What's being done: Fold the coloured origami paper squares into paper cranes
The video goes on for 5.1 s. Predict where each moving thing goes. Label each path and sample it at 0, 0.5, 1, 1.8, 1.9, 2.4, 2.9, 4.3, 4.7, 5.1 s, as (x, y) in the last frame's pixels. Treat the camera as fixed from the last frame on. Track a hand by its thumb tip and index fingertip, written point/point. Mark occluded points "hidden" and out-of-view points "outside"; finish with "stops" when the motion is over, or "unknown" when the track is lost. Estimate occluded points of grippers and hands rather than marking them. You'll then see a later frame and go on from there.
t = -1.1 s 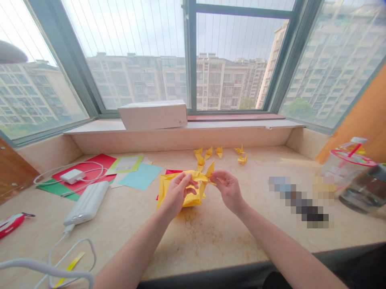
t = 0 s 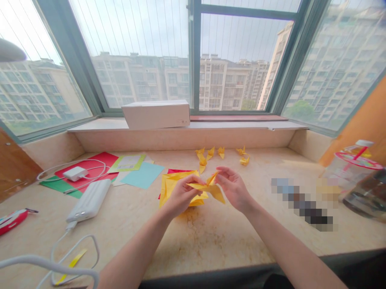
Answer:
yellow origami paper (crane / creased sheet): (209, 187) (208, 188) (204, 188) (203, 173) (202, 174) (203, 182) (200, 180) (211, 189) (204, 176) (205, 172)
left hand: (205, 188)/(203, 187) (208, 188)/(208, 183) (204, 182)/(203, 183) (208, 183)/(208, 177) (210, 185)/(207, 178) (205, 181)/(203, 182) (207, 183)/(200, 173) (209, 187)/(211, 188) (206, 183)/(202, 177) (208, 185)/(203, 176)
right hand: (218, 176)/(216, 169) (210, 182)/(207, 175) (211, 182)/(207, 182) (210, 181)/(209, 180) (207, 186)/(206, 180) (209, 184)/(205, 182) (210, 183)/(209, 176) (215, 177)/(215, 178) (208, 187)/(210, 179) (209, 187)/(206, 179)

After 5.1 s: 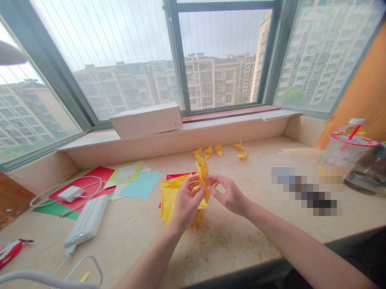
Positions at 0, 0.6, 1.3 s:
left hand: (207, 188)/(201, 179) (208, 188)/(206, 186) (206, 193)/(207, 191)

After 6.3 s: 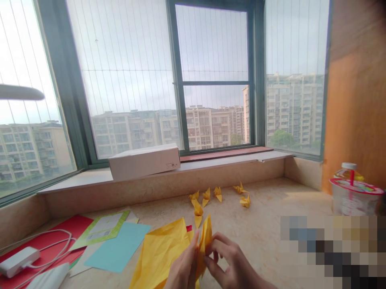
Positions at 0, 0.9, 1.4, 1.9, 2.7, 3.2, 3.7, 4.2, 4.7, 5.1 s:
yellow origami paper (crane / creased sheet): (204, 243) (204, 245) (203, 245) (197, 247) (205, 249) (203, 255) (206, 249) (214, 252) (207, 254) (206, 245)
right hand: (208, 261)/(206, 264) (210, 245)/(209, 242) (206, 249)/(201, 250) (204, 251)/(202, 249) (207, 249)/(204, 245) (208, 257)/(200, 240) (213, 244)/(208, 244) (223, 250)/(216, 235) (213, 257)/(206, 261) (219, 240)/(208, 231)

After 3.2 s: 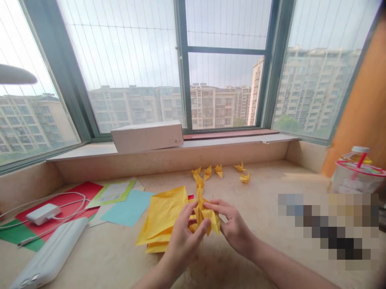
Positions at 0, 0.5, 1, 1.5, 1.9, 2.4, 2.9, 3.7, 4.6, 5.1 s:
yellow origami paper (crane / creased sheet): (204, 217) (207, 213) (214, 215) (208, 217) (207, 210) (201, 214) (207, 217) (206, 214) (208, 215) (215, 220)
left hand: (208, 219)/(203, 203) (207, 218)/(208, 207) (204, 214)/(213, 222) (205, 211)/(206, 226) (202, 209)/(201, 205) (191, 202)/(198, 203) (201, 208)/(195, 197) (199, 208)/(197, 203) (200, 209)/(191, 192) (203, 218)/(207, 211)
right hand: (208, 218)/(202, 205) (214, 209)/(209, 209) (222, 214)/(216, 203) (213, 219)/(207, 221) (220, 206)/(210, 199) (215, 214)/(202, 205) (212, 213)/(205, 210) (215, 214)/(206, 206) (216, 210)/(218, 210) (219, 205)/(217, 201)

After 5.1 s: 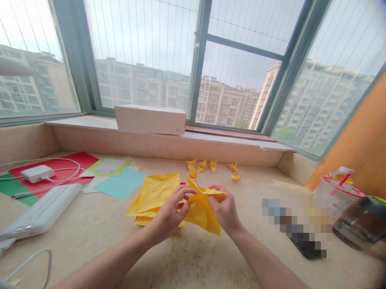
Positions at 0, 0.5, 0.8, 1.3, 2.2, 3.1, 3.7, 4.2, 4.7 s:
yellow origami paper (crane / creased sheet): (202, 207) (200, 209) (200, 207) (198, 202) (190, 204) (165, 203) (169, 204) (173, 206) (161, 192)
stack of coloured origami papers: (156, 199) (156, 199) (156, 199) (156, 199) (156, 199) (156, 199) (165, 214) (174, 215) (165, 203)
left hand: (192, 203)/(196, 197) (190, 195)/(189, 187) (189, 195)/(188, 196) (183, 187)/(180, 192) (180, 183)/(176, 194) (173, 201)/(177, 191) (166, 197)/(173, 188) (167, 210)/(173, 203) (156, 194)/(151, 177)
right hand: (208, 195)/(207, 191) (209, 190)/(206, 201) (209, 188)/(204, 197) (211, 186)/(204, 190) (201, 195)/(196, 198) (204, 194)/(201, 199) (186, 210)/(184, 203) (181, 199)/(182, 191) (171, 203)/(191, 174)

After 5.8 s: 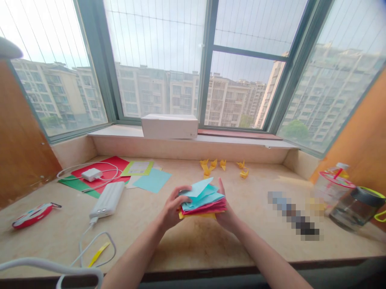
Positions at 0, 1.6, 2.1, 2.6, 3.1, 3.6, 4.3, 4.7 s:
yellow origami paper (crane / creased sheet): hidden (195, 185) (205, 190) (198, 188) stops
stack of coloured origami papers: (201, 201) (188, 185) (194, 191) stops
small yellow paper crane: (244, 174) (244, 174) (244, 174) (244, 172) (224, 175) (222, 183) (211, 184) (209, 178)
left hand: (192, 206)/(192, 202) (184, 185)/(175, 173) (190, 188)/(193, 184) (201, 197)/(200, 188) (217, 192)/(217, 182) (223, 187)/(224, 179) (211, 184)/(211, 181) (206, 177)/(203, 177)

